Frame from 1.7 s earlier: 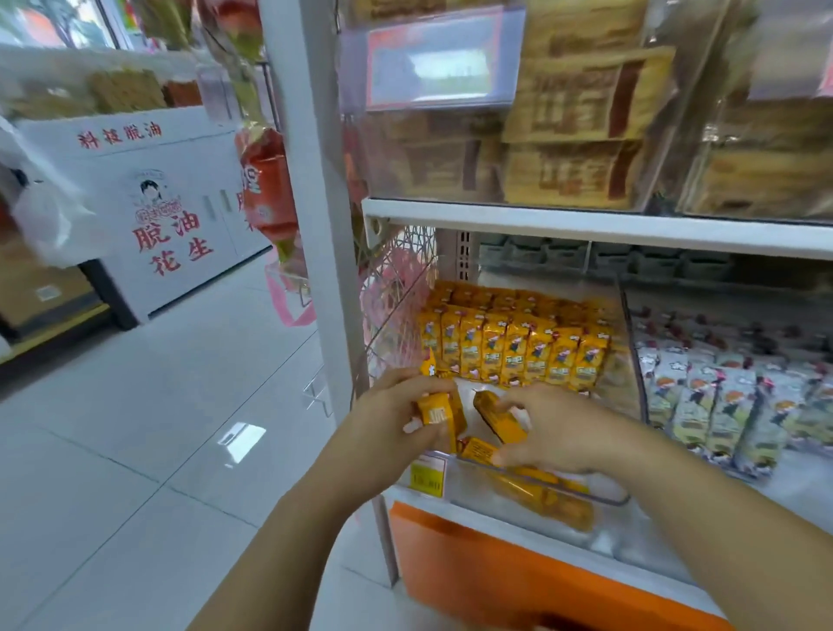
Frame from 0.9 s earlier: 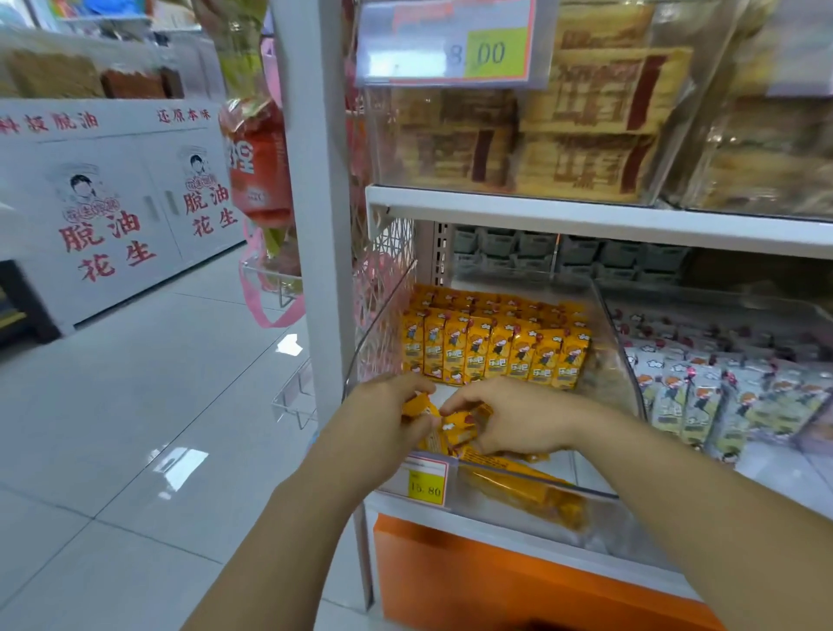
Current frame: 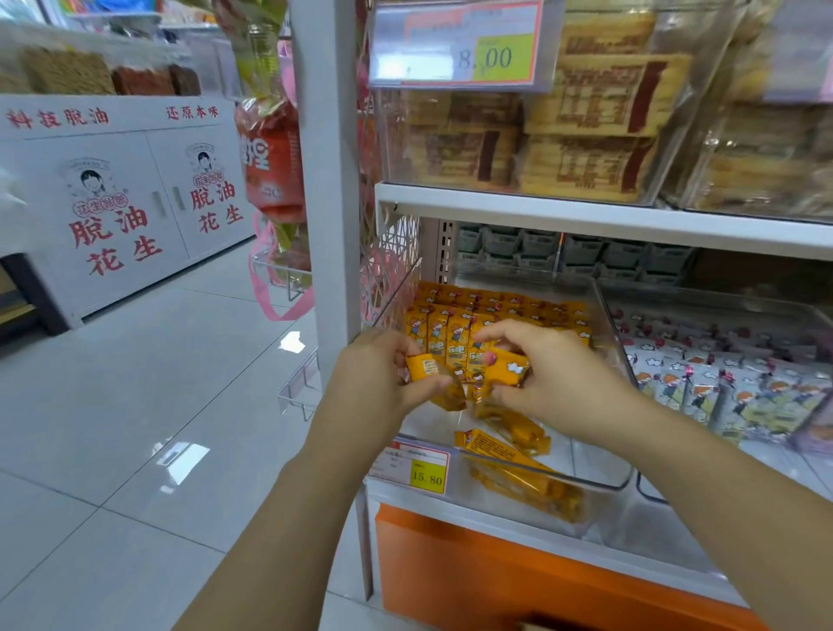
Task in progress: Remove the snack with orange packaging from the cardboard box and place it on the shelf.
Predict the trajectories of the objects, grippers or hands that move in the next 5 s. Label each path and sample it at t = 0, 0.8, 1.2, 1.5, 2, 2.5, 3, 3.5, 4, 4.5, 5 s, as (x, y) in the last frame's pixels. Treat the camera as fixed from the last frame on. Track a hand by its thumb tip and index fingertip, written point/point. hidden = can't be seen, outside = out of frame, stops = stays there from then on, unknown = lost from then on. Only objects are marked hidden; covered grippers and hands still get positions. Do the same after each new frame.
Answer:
orange snack packet: (436, 381) (437, 373) (422, 369) (407, 357) (408, 348) stops
orange snack packet: (498, 373) (472, 385) (450, 374) (425, 363) (431, 358) stops
orange snack packet: (514, 427) (514, 427) (514, 427) (514, 427) (514, 427) (453, 367) (450, 376) (472, 364) (457, 362) stops
orange snack packet: (523, 489) (523, 489) (523, 489) (523, 489) (523, 489) (523, 489) (523, 489) (523, 489) (523, 489) (523, 470) (476, 381)
orange snack packet: (508, 457) (508, 457) (508, 457) (508, 457) (508, 457) (508, 457) (508, 457) (508, 457) (508, 457) (492, 441) (454, 379)
left hand: (448, 373)/(419, 358) (446, 357)/(442, 329) (415, 367)/(425, 339) (387, 370)/(397, 358) (381, 363)/(391, 353) (426, 348)/(422, 337) (437, 369)/(428, 354) (411, 367)/(416, 351) (408, 374)/(418, 360) (417, 381)/(427, 372) (456, 367)/(463, 340)
right hand: (487, 383)/(463, 329) (461, 368)/(452, 328) (430, 353)/(429, 323) (413, 345)/(417, 314) (452, 370)/(463, 346) (461, 384)/(440, 353) (442, 405)/(422, 339) (443, 365)/(477, 344) (454, 356)/(475, 327) (480, 466)/(472, 413) (441, 391)/(437, 320)

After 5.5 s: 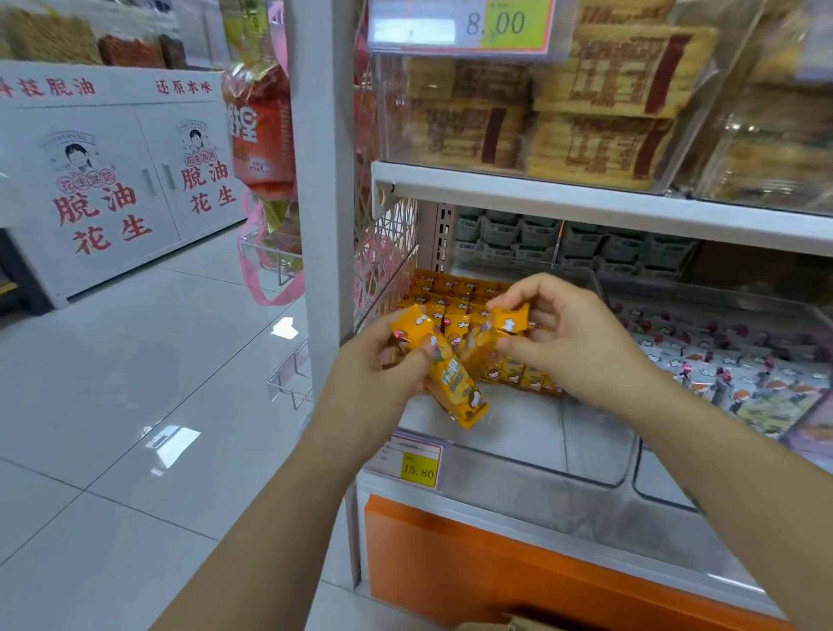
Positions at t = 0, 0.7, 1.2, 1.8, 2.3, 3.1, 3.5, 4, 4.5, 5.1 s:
orange snack packet: (489, 336) (511, 347) (479, 381) (505, 385) (475, 359) stops
orange snack packet: (441, 367) (425, 357) (445, 382) (461, 425) (461, 425) (456, 424) (432, 360) (483, 346) (496, 362) (495, 355)
left hand: (433, 343)/(442, 319) (420, 335)/(422, 302) (451, 358)/(462, 325) (427, 366)/(437, 334) (427, 354)/(440, 331) (418, 354)/(430, 330) (422, 342)/(408, 308) (430, 345)/(430, 311) (426, 350)/(434, 329) (515, 425)/(547, 420)
right hand: (491, 345)/(494, 310) (503, 350)/(502, 301) (454, 382)/(450, 336) (479, 369)/(483, 335) (460, 352)/(468, 314) (443, 435)/(473, 423) (412, 378)/(426, 328) (470, 334)/(473, 298) (494, 343)/(507, 310) (559, 457)/(543, 438)

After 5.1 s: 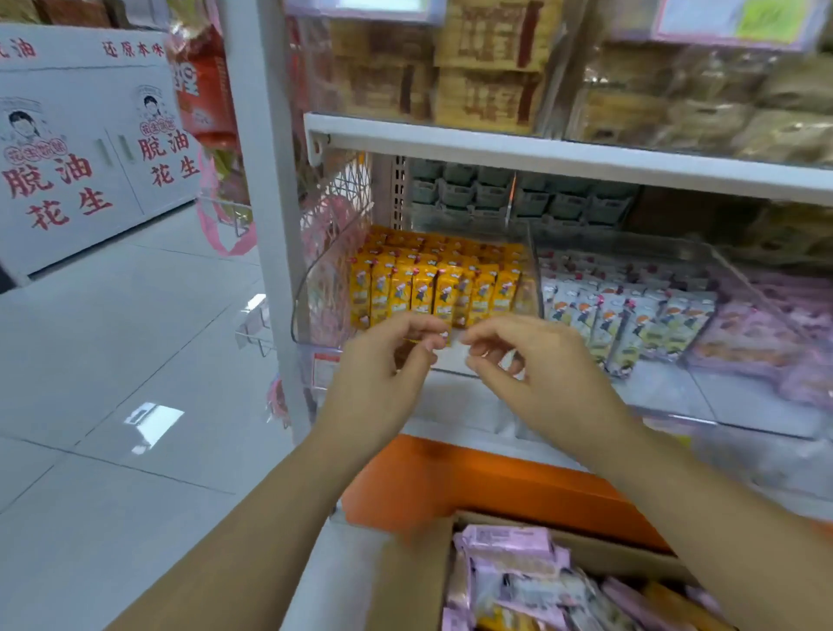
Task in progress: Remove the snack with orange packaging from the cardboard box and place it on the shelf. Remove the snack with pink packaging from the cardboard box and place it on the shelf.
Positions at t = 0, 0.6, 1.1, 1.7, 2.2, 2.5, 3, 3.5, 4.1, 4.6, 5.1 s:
bunch of pink snack packets: hidden outside (626, 614) (548, 598) (516, 562) (528, 567) (567, 603) (549, 609) (569, 612) (581, 609) (573, 609)
left hand: (434, 335)/(454, 325) (484, 578)/(497, 561) outside/(475, 599) outside/(493, 574) outside/(503, 572) outside/(510, 560) outside/(529, 607) outside/(518, 630) outside/(524, 597) outside/(527, 580) outside/(528, 583)
right hand: (470, 358)/(457, 344) outside outside/(623, 556) (549, 605)/(546, 530) (515, 571)/(527, 549) (547, 584)/(545, 559) outside/(596, 619) outside/(559, 607) outside/(576, 603) outside/(583, 600) outside/(568, 601)

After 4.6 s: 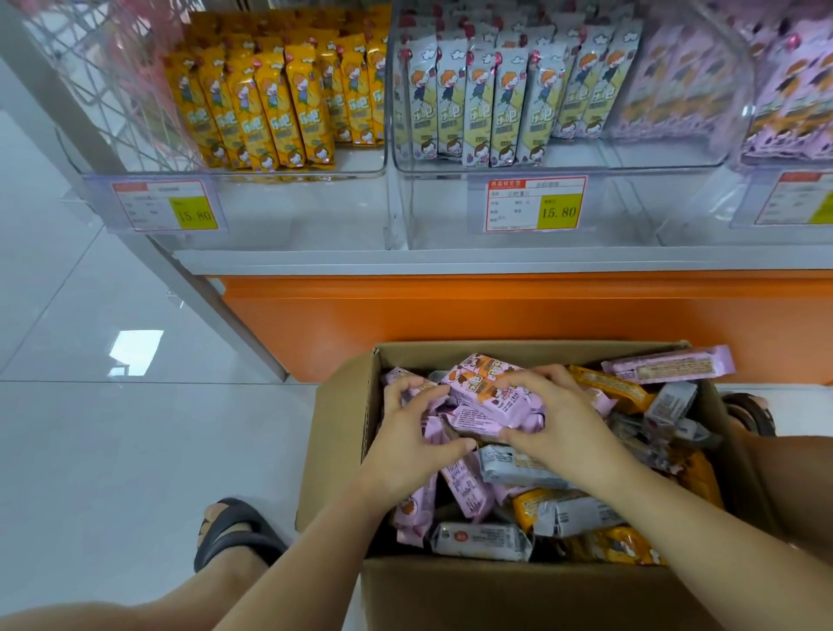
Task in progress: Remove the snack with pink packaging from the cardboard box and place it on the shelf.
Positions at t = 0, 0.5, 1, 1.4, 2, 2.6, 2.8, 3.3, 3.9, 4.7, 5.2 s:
bunch of pink snack packets: (495, 396) (486, 397) (487, 394) (501, 361) (693, 219) outside outside outside (829, 186) stops
pink snack packet: (419, 494) (423, 486) (427, 476) (442, 451) (651, 423) outside outside outside outside outside outside
pink snack packet: (462, 479) (462, 475) (463, 471) (469, 463) hidden hidden hidden hidden hidden (765, 168) (765, 168)
left hand: (467, 438)/(446, 384) (457, 444)/(447, 386) (451, 427)/(447, 390) (470, 395)/(467, 355) (718, 292)/(763, 187) outside outside outside outside outside (786, 8)/outside
right hand: (499, 427)/(489, 385) (490, 434)/(474, 389) (499, 425)/(482, 388) (512, 402)/(503, 360) (750, 290)/outside outside outside outside outside outside outside

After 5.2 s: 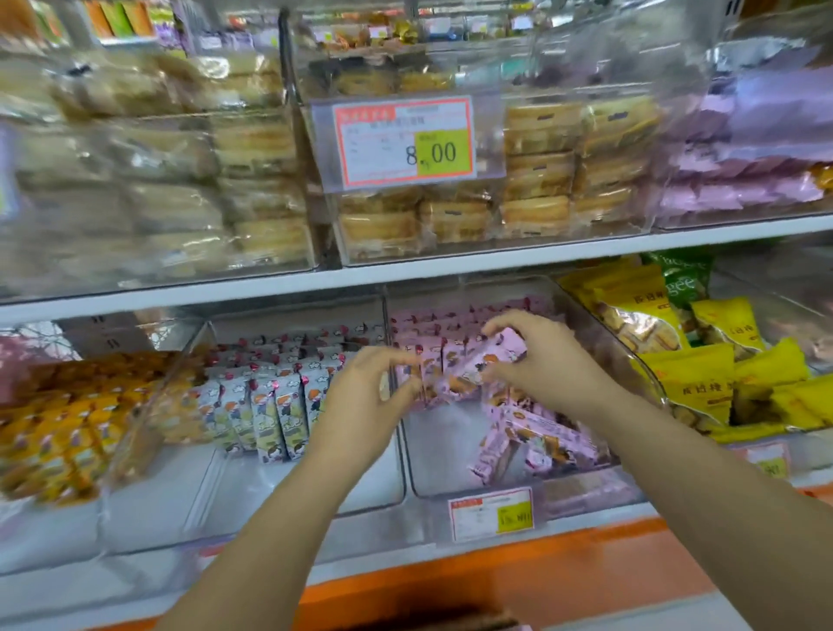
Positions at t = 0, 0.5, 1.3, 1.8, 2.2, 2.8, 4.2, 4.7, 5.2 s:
pink snack packet: (479, 364) (473, 381) (476, 389) (478, 383) (447, 396) (455, 390) stops
pink snack packet: (493, 450) (493, 450) (493, 450) (493, 450) (493, 450) (493, 450) (431, 377) (434, 387) (434, 387)
left hand: (421, 377)/(426, 359) (415, 378)/(424, 367) (414, 378)/(429, 365) (412, 375)/(430, 367) (412, 377)/(429, 369) (414, 376)/(430, 369) (422, 403)/(402, 356) stops
right hand: (482, 364)/(479, 329) (469, 358)/(446, 325) (478, 358)/(468, 327) (503, 407)/(475, 341) (448, 384)/(441, 352) (474, 393)/(447, 378) (417, 377)/(417, 330) (481, 370)/(461, 362) (543, 449)/(516, 437)

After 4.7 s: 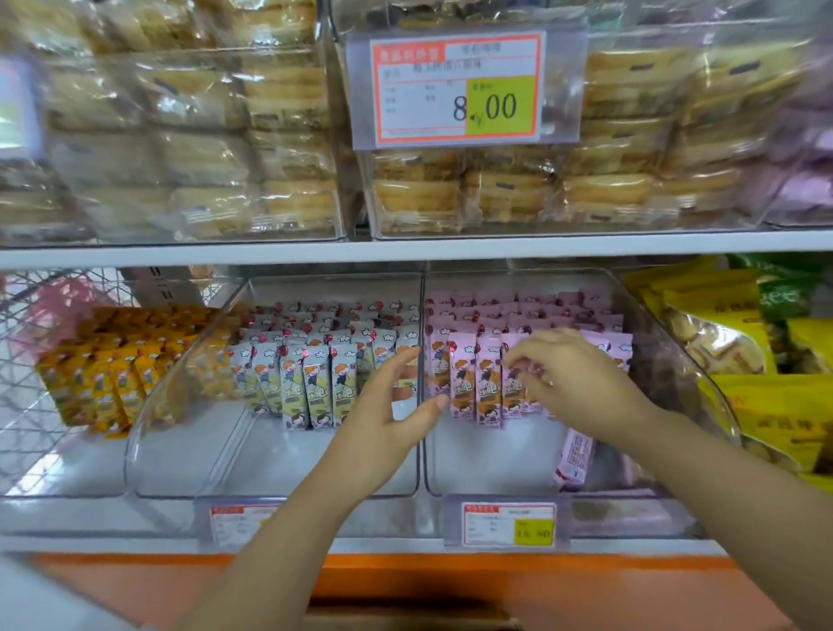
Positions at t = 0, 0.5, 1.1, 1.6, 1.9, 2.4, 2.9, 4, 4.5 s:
pink snack packet: (462, 376) (462, 376) (465, 377) (468, 377) (493, 387) (496, 403) (495, 402) (478, 413) (475, 391)
pink snack packet: (574, 458) (566, 463) (509, 401) (561, 356) (583, 358) (588, 360) (556, 370) (527, 362) (527, 362)
left hand: (443, 390)/(425, 338) (445, 392)/(427, 339) (509, 384)/(500, 362) (462, 337)/(477, 311) (504, 345)/(511, 315) (509, 362)/(526, 320) (504, 347)/(519, 325) (472, 351)/(489, 341) (483, 347)/(492, 327)
right hand: (518, 367)/(498, 355) (578, 461)/(549, 443) (473, 419)/(490, 376) (538, 349)/(547, 307) (563, 349)/(570, 312) (566, 355)/(569, 321) (537, 364)/(539, 323) (503, 423)/(482, 423) (509, 412)/(469, 395)

